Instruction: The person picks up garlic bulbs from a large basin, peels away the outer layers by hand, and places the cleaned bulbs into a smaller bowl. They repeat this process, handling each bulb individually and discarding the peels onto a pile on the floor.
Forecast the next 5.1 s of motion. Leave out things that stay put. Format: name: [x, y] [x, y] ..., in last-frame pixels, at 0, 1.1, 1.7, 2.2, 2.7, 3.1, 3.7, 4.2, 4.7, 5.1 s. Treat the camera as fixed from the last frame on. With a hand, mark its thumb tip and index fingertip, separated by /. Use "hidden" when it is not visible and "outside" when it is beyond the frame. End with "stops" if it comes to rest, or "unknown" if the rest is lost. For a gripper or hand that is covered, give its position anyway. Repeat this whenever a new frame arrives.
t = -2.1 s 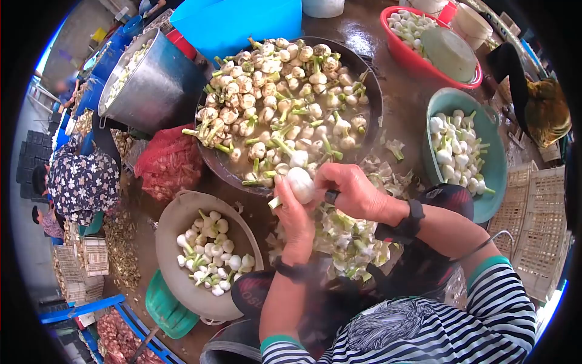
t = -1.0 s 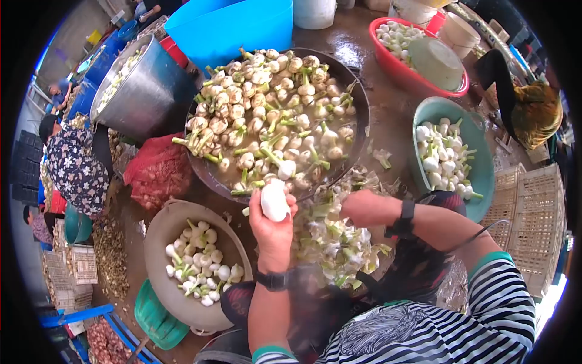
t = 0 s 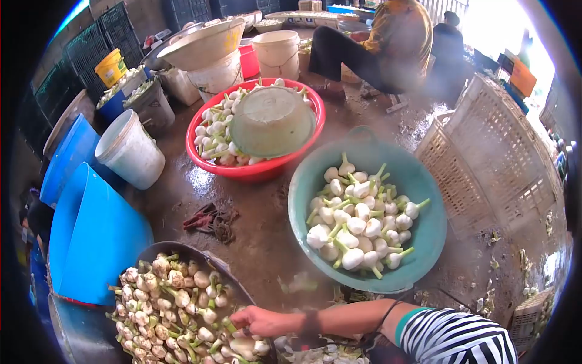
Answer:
garlic bulb with long green stem: [243, 347] [273, 334] [270, 356] [259, 339] [259, 346] [262, 342] [259, 339] [264, 325] [261, 330] [259, 331]
left hand: [261, 363]/[219, 353] [291, 331]/[262, 320] [257, 355]/[264, 342] [260, 338]/[247, 328] [252, 349]/[256, 341] [274, 334]/[252, 326] [265, 334]/[266, 328] [272, 333]/[251, 318] [266, 330]/[260, 317] [262, 339]/[255, 321]
right hand: [251, 338]/[247, 337] [269, 327]/[273, 328] [272, 341]/[271, 345] [268, 324]/[258, 325] [274, 290]/[273, 287] [281, 326]/[261, 327] [278, 322]/[268, 322] [280, 299]/[282, 294] [279, 319]/[255, 320] [280, 287]/[280, 286]

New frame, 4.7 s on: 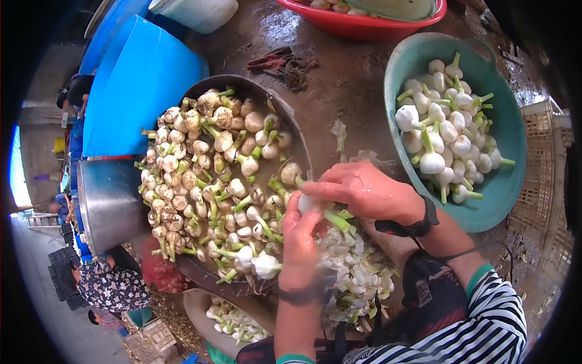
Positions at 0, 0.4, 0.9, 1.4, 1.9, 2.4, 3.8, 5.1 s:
garlic bulb with long green stem: [310, 204] [308, 204] [294, 203] [259, 224] [267, 215] stops
small garlic bulb: hidden hidden hidden [281, 178] [265, 163] [269, 195] [290, 193] [297, 199]
left hand: [317, 207]/[314, 186] [306, 218]/[307, 189] [313, 211]/[267, 182] [260, 221]/[255, 216] [246, 235]/[233, 223] [273, 199]/[256, 185] [288, 197]/[277, 179] [300, 195]/[296, 189]
right hand: [337, 197]/[310, 188] [349, 157]/[348, 155] [332, 173]/[321, 157] [283, 175]/[285, 169] [278, 160]/[271, 158] [290, 189]/[264, 171] [306, 195]/[296, 178] [314, 192]/[308, 188]

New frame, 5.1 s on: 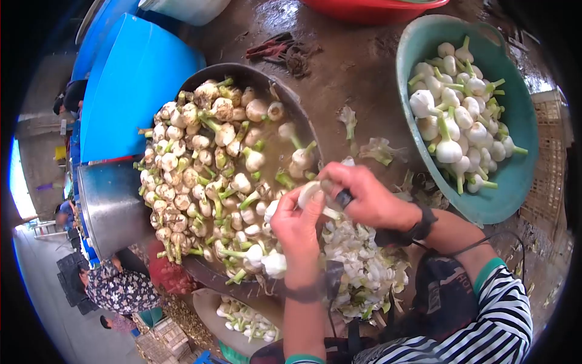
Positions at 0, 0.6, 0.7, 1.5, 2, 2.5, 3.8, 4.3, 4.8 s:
small garlic bulb: [311, 196] [313, 250] [288, 262] [324, 217] [324, 215] [324, 214] [314, 214] [310, 213] [276, 255]
small garlic bulb: [303, 159] [303, 159] [303, 159] [333, 177] [321, 177] [319, 183] [324, 190] [319, 192] [316, 211]
left hand: [314, 192]/[309, 184] [290, 262]/[307, 234] [281, 266]/[295, 239] [313, 200]/[306, 171] [335, 188]/[314, 172] [310, 200]/[306, 171] [333, 196]/[321, 182] [325, 193]/[315, 188] [310, 218]/[321, 199]
right hand: [330, 188]/[323, 183] [387, 134]/[359, 146] [397, 122]/[374, 125] [337, 169]/[330, 165] [354, 187]/[339, 169] [365, 158]/[359, 146] [343, 183]/[339, 175] [342, 189]/[338, 190] [339, 205]/[335, 209]

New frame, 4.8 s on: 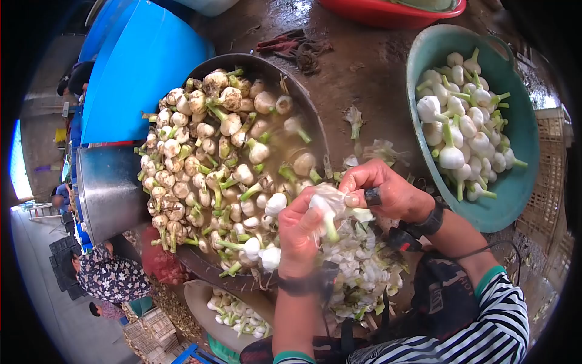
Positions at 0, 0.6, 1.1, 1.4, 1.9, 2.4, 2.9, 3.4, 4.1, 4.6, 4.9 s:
small garlic bulb: [277, 248] [240, 284] hidden hidden hidden hidden hidden hidden hidden hidden hidden
small garlic bulb: [321, 206] [227, 266] hidden hidden hidden hidden hidden hidden hidden hidden hidden
garlic bulb with short green stem: hidden hidden hidden hidden [261, 161] [303, 192] [311, 193] [311, 198] [327, 178] hidden hidden
left hand: [316, 211]/[327, 193] [210, 273]/[221, 256] [180, 316]/[184, 309] [230, 243]/[234, 231] [261, 223]/[258, 208] [319, 195]/[292, 180] [304, 200]/[300, 179] [319, 204]/[304, 175] [342, 181]/[327, 170] [354, 185]/[348, 173] [354, 190]/[351, 176]
right hand: [346, 200]/[342, 204] [372, 152]/[360, 138] [257, 161]/[244, 158] [263, 159]/[257, 157] [270, 144]/[258, 145] [302, 174]/[294, 163] [329, 178]/[312, 157] [349, 173]/[338, 165] [353, 193]/[353, 184] [352, 191]/[353, 180] [351, 191]/[356, 179]

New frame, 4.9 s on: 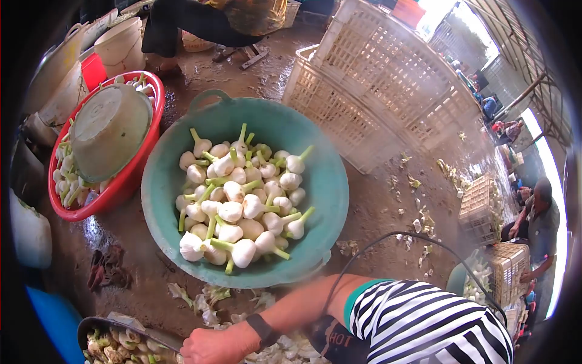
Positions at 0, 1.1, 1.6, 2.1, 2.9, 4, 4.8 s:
garlic bulb with short green stem: hidden [212, 359] [209, 350] outside outside hidden hidden
left hand: outside/[196, 359] outside/[191, 347] [222, 345]/[169, 346] outside/[180, 361] outside outside unknown
right hand: outside/[196, 361] [200, 323]/[186, 319] [210, 347]/[201, 345] [208, 333]/[208, 329] [171, 359]/[166, 354] unknown

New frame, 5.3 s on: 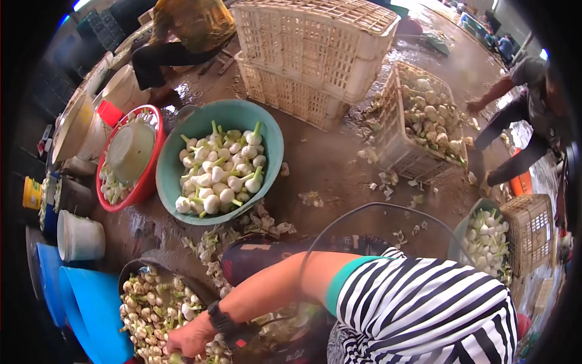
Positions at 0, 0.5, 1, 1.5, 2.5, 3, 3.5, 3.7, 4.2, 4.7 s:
garlic bulb with short green stem: hidden hidden outside outside outside outside outside outside [214, 351] outside
white garlic bulb: hidden [196, 354] outside outside outside outside outside outside hidden hidden

